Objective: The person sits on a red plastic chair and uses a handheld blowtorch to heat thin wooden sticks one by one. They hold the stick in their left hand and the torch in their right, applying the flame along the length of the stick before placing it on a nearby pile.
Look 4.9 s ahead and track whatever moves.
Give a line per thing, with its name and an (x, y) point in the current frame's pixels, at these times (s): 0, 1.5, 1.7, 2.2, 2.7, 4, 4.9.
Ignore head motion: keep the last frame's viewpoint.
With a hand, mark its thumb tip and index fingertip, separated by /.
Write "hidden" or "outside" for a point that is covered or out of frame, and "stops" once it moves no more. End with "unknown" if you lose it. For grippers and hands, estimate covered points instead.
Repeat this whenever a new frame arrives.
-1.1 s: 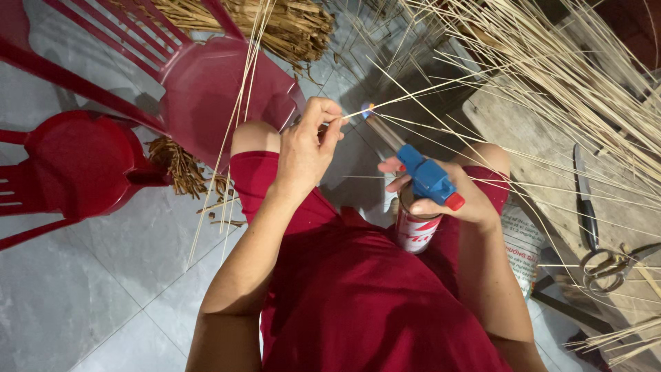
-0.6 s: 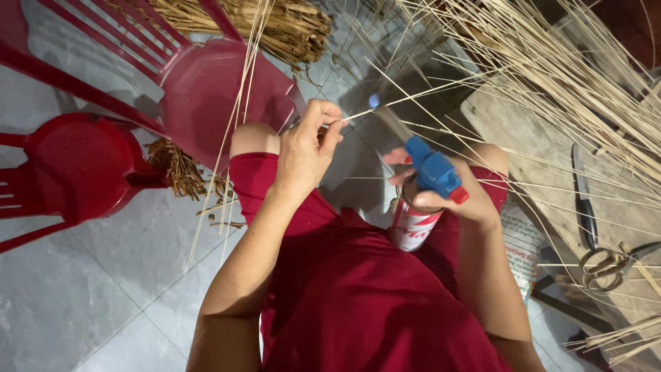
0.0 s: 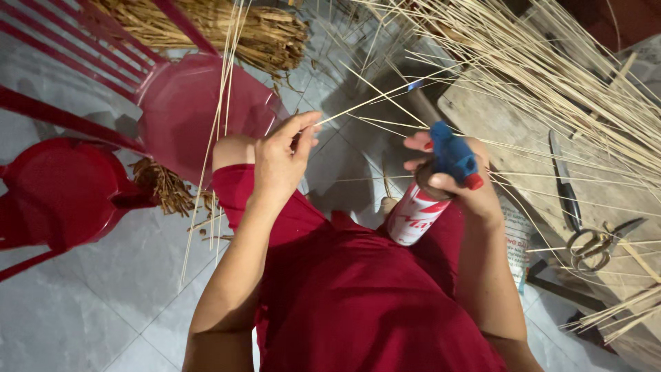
blue blowtorch with red and white gas canister: (439, 178) (469, 198) (458, 200) (456, 199) (448, 196) (430, 196) (435, 204)
thin pale wooden stick: (384, 96) (418, 93) (409, 134) hidden hidden hidden hidden
thin pale wooden stick: hidden hidden hidden hidden (216, 140) (181, 133) outside
left hand: (311, 127)/(316, 111) (355, 133)/(360, 129) (376, 140)/(383, 137) (392, 160)/(396, 141) (211, 152)/(212, 146) (177, 147)/(182, 143) outside
right hand: (435, 180)/(427, 136) (454, 242)/(439, 183) (451, 238)/(434, 176) (458, 220)/(440, 155) (451, 214)/(432, 156) (426, 216)/(413, 159) (438, 227)/(425, 167)

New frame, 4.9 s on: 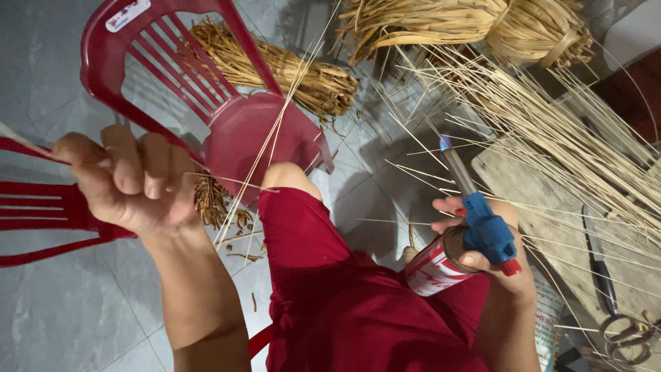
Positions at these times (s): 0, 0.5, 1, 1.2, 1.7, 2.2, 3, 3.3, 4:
blue blowtorch with red and white gas canister: (467, 240) (477, 245) (498, 249) (507, 227) (490, 207) (526, 192) (411, 228) (405, 227) (450, 207)
thin pale wooden stick: (52, 155) (322, 11) (473, 130) (459, 140) (451, 173) (387, 159) (379, 126) (381, 127) (393, 128)
left hand: (83, 165)/(83, 155) (318, 39)/(331, 32) (426, 140)/(432, 138) (425, 149)/(430, 146) (429, 177)/(435, 170) (307, 162)/(308, 157) (330, 148)/(327, 150) (333, 149)/(330, 150) (335, 151)/(333, 151)
right hand: (469, 260)/(461, 205) (475, 275)/(457, 214) (490, 287)/(474, 222) (505, 250)/(495, 188) (493, 215)/(493, 160) (533, 194)/(533, 155) (406, 252)/(391, 201) (397, 253)/(381, 207) (448, 220)/(436, 177)

